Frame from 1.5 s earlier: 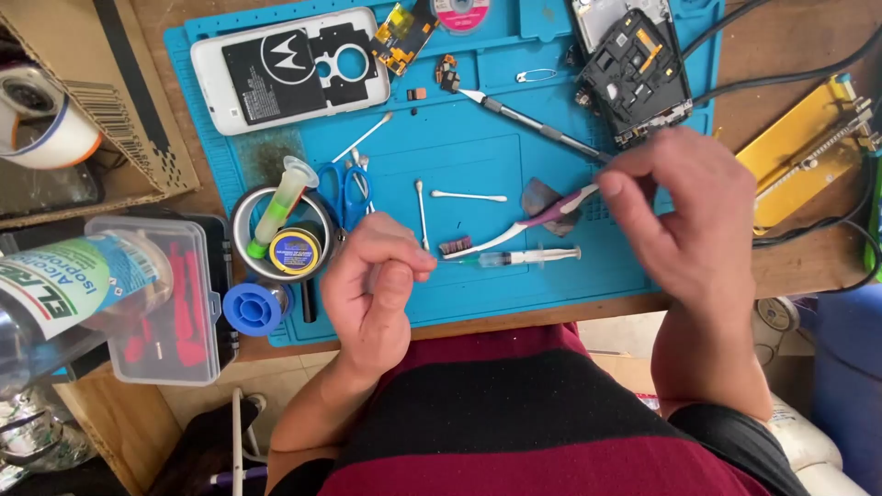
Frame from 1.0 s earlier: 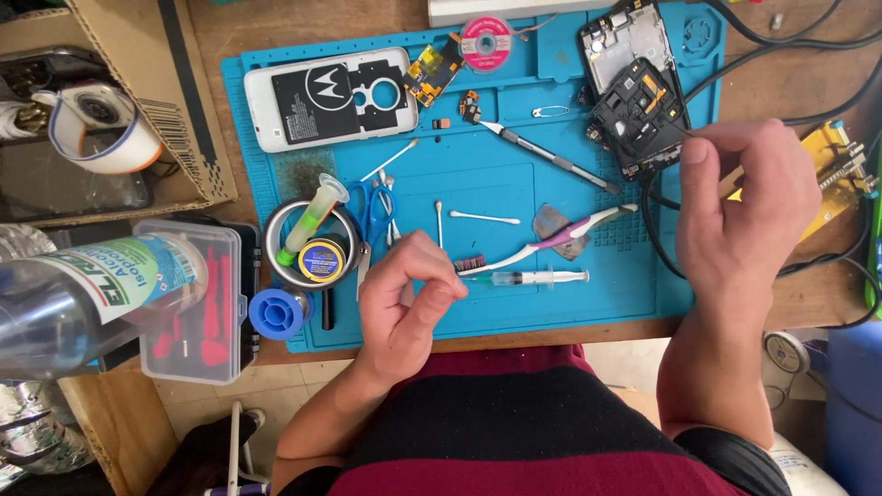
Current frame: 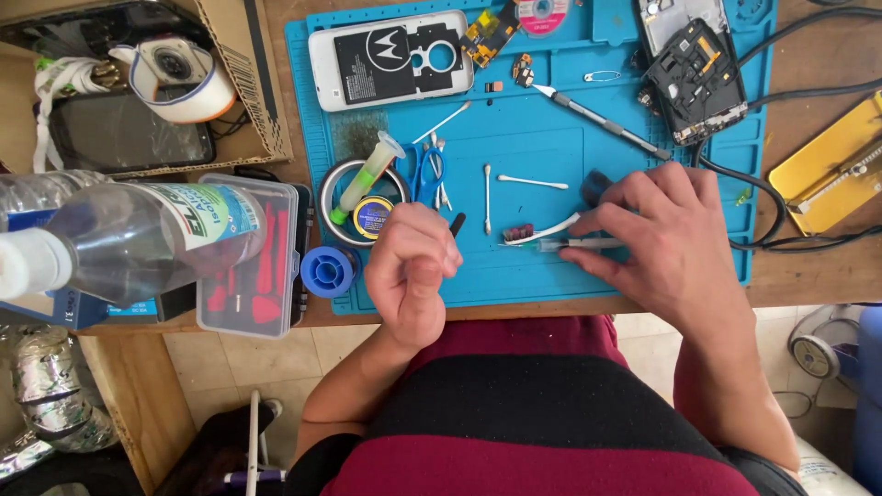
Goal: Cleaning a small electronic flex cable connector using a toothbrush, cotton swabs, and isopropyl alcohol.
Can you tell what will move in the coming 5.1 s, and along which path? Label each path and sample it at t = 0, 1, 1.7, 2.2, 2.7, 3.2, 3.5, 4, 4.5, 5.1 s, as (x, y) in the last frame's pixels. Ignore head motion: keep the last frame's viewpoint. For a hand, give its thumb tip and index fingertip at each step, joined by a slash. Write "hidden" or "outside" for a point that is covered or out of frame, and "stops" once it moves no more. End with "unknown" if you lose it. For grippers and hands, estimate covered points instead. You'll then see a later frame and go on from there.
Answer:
white and purple toothbrush: (568, 223) (568, 223) (568, 223) (568, 223) (568, 223) (568, 223) (568, 223) (568, 223) (568, 223) (584, 209)
white cotton swab: (532, 182) (533, 182) (537, 145) (501, 191) (495, 199) (441, 145) (437, 130) stops
white cotton swab: (487, 198) (487, 198) (487, 198) (487, 198) (498, 218) (508, 142) (585, 209) (554, 239) (549, 216) (503, 199)
left hand: (426, 259)/(447, 270) (471, 261)/(479, 243) (459, 261)/(467, 252) (439, 264)/(448, 253) (439, 267)/(445, 255) (438, 265)/(444, 253) (496, 254)/(505, 225) (518, 243)/(512, 237) (534, 249)/(521, 250) (491, 234)/(498, 228)
right hand: (560, 257)/(583, 229) (550, 208)/(568, 189) (550, 154)/(547, 136) (509, 166)/(529, 179) (517, 189)/(525, 196) (487, 154)/(506, 124) (560, 242)/(589, 213) (544, 254)/(570, 238) (581, 194)/(593, 188) (609, 212)/(625, 197)

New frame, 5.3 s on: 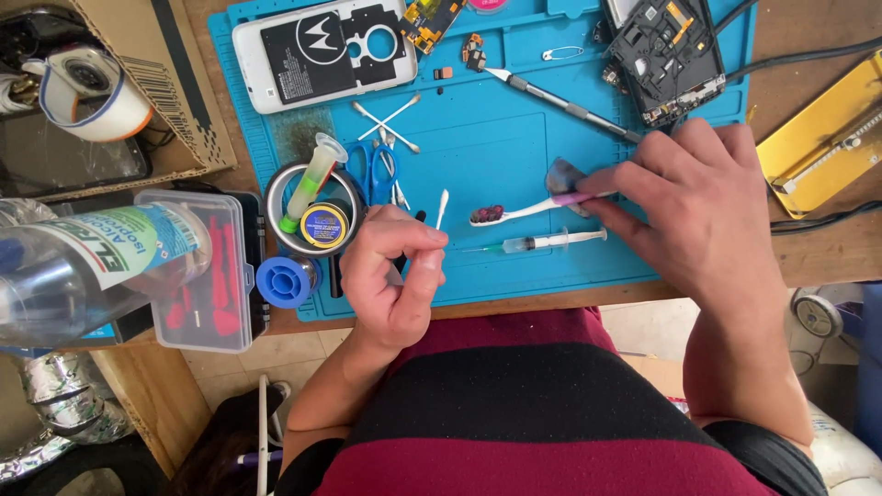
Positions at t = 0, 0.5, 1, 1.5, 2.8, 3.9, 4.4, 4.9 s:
white and purple toothbrush: (562, 200) (618, 211) (592, 221) (570, 214) stops
white cotton swab: (441, 215) (487, 201) (502, 239) (453, 232) stops
black curved tweezers: (413, 231) hidden hidden hidden hidden (401, 261) (401, 261) (442, 255)
small copper flex cable connector: (442, 73) (442, 73) (442, 73) (442, 73) (527, 259) (464, 247) (347, 246) (409, 243)
left hand: (430, 247)/(437, 242) (470, 222)/(483, 204) (480, 218)/(504, 223) (470, 223)/(483, 237) (515, 283)/(521, 263) (466, 257)/(458, 241) (338, 263)/(324, 247) (400, 265)/(388, 230)
right hand: (574, 197)/(594, 185) (625, 233)/(650, 221) (613, 232)/(631, 200) (476, 134)/(487, 105) (530, 268)/(532, 260) (647, 175)/(656, 176) (467, 259)/(469, 228) (404, 285)/(410, 277)

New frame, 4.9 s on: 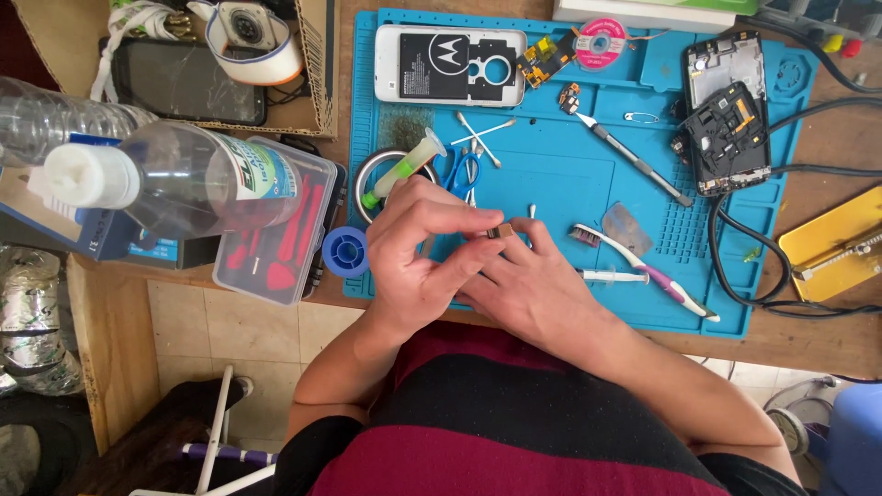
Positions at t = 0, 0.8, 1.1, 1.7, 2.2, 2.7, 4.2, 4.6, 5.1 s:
black curved tweezers: (512, 255) (611, 252) (604, 251) (602, 246) (600, 242) (600, 253) (556, 326) (551, 318) (552, 286)
small copper flex cable connector: (500, 231) (521, 230) (534, 236) (539, 237) (538, 238) (539, 246) (536, 286) (540, 274) (590, 256)
left hand: (504, 242)/(498, 212) (526, 234)/(525, 212) (535, 239)/(537, 219) (540, 238)/(544, 221) (539, 241)/(545, 222) (543, 249)/(550, 227) (546, 311)/(570, 294) (547, 301)/(569, 290) (551, 295)/(571, 235)
right hand: (457, 281)/(466, 274) (577, 259)/(587, 238) (575, 256)/(573, 243) (571, 252)/(574, 239) (568, 247)/(568, 235) (556, 260)/(564, 242) (557, 325)/(526, 332) (546, 319)/(526, 314) (550, 293)/(543, 269)

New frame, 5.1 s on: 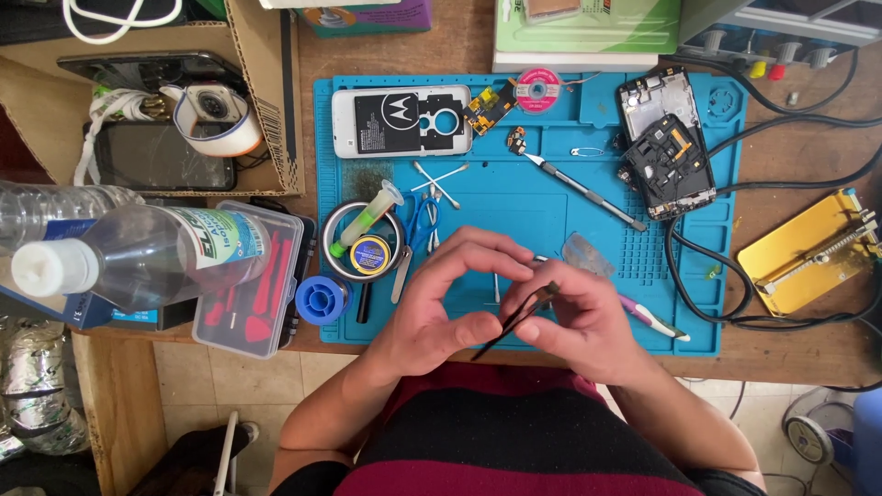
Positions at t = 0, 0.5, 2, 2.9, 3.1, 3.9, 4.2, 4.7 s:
black curved tweezers: (510, 324) (516, 292) (478, 278) (483, 283) (482, 278) (502, 285) stops
small copper flex cable connector: (547, 291) (575, 292) (540, 275) (545, 282) (543, 278) (560, 290) (559, 288) (543, 281)
left hand: (503, 335)/(524, 273) (521, 302)/(517, 278) (487, 283)/(484, 270) (492, 287)/(489, 275) (489, 282)/(486, 271) (501, 286)/(500, 273) (501, 286)/(501, 273) (516, 288)/(522, 267)
right hand: (514, 328)/(508, 304) (516, 301)/(527, 281) (597, 490)/(595, 447) (488, 445)/(582, 462) (547, 398)/(595, 395) (541, 305)/(552, 276) (542, 301)/(554, 279) (538, 301)/(551, 262)

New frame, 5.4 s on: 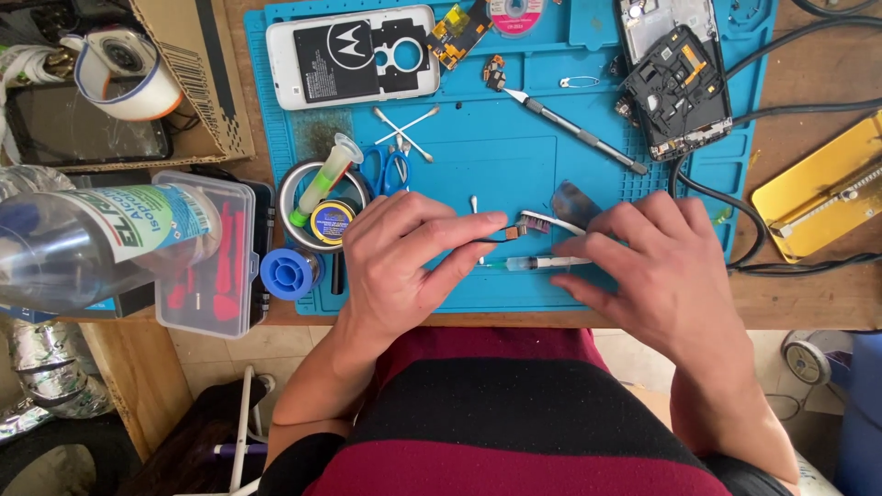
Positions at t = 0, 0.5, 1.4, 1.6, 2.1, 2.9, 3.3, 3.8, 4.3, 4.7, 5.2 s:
black curved tweezers: (475, 240) (461, 245) (453, 246) (452, 246) (454, 247) (452, 249) (454, 249) (449, 239) (499, 242) (494, 244) (491, 247)
small copper flex cable connector: (515, 231) (507, 238) (505, 238) (507, 240) (506, 240) (504, 249) (505, 250) (557, 237) (609, 226) (600, 230) (587, 237)
clear syringe with green needle hub: (551, 262) (676, 254) (656, 219) (656, 215) (648, 211) (632, 232) (633, 233) (677, 207) (675, 241) (647, 240) (648, 238)
left hand: (489, 235)/(497, 216) (470, 248)/(479, 223) (463, 249)/(471, 225) (461, 251)/(471, 225) (464, 251)/(469, 227) (460, 250)/(466, 226) (459, 249)/(467, 226) (461, 239)/(463, 221) (515, 245)/(520, 229) stops
right hand: (549, 279)/(571, 251) (681, 272)/(713, 251) (687, 235)/(715, 208) (697, 223)/(711, 201) (687, 212)/(703, 193) (660, 233)/(686, 215) (662, 234)/(689, 218) (711, 212)/(737, 200) (654, 244)/(644, 222) (621, 249)/(614, 224) (624, 247)/(641, 234)

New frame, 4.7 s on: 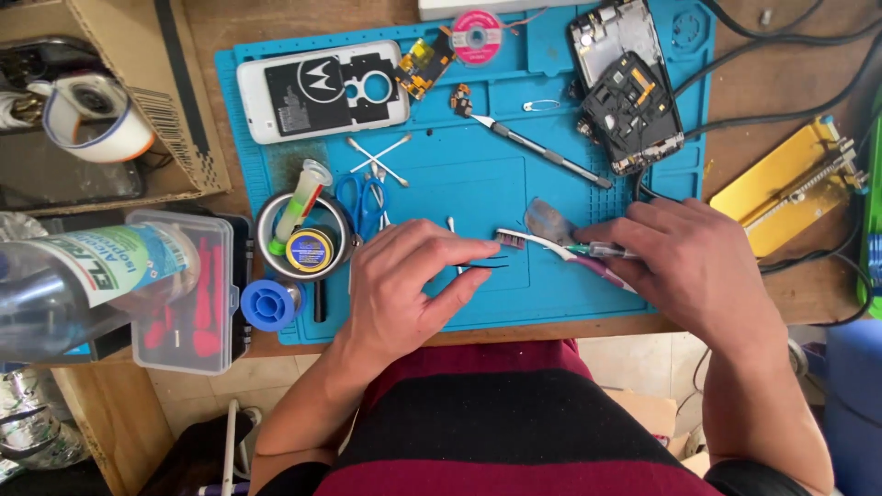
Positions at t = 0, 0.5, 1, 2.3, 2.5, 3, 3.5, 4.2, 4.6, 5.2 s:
black curved tweezers: (469, 265) (467, 268) (453, 268) (439, 278) (441, 284) (440, 290) (440, 297) (444, 296) (446, 294) (432, 288)
small copper flex cable connector: (571, 244) (558, 252) (542, 262) (519, 262) (514, 266) (511, 276) (507, 285) (503, 292) (499, 289) (471, 283)
clear syringe with green needle hub: (615, 251) (617, 248) (578, 317) (558, 309) (551, 313) (549, 323) (548, 332) (545, 338) (542, 327) (601, 288)
left hand: (489, 264)/(491, 249) (485, 267)/(490, 251) (476, 273)/(483, 250) (464, 274)/(467, 269) (470, 283)/(469, 275) (471, 289)/(468, 279) (471, 297)/(472, 285) (485, 310)/(477, 285) (484, 303)/(474, 283) (461, 293)/(451, 273)
right hand: (592, 260)/(584, 237) (595, 258)/(610, 244) (556, 270)/(564, 265) (532, 270)/(540, 264) (526, 274)/(533, 267) (520, 287)/(528, 276) (523, 285)/(523, 283) (525, 285)/(520, 291) (523, 292)/(521, 280) (595, 308)/(589, 265)

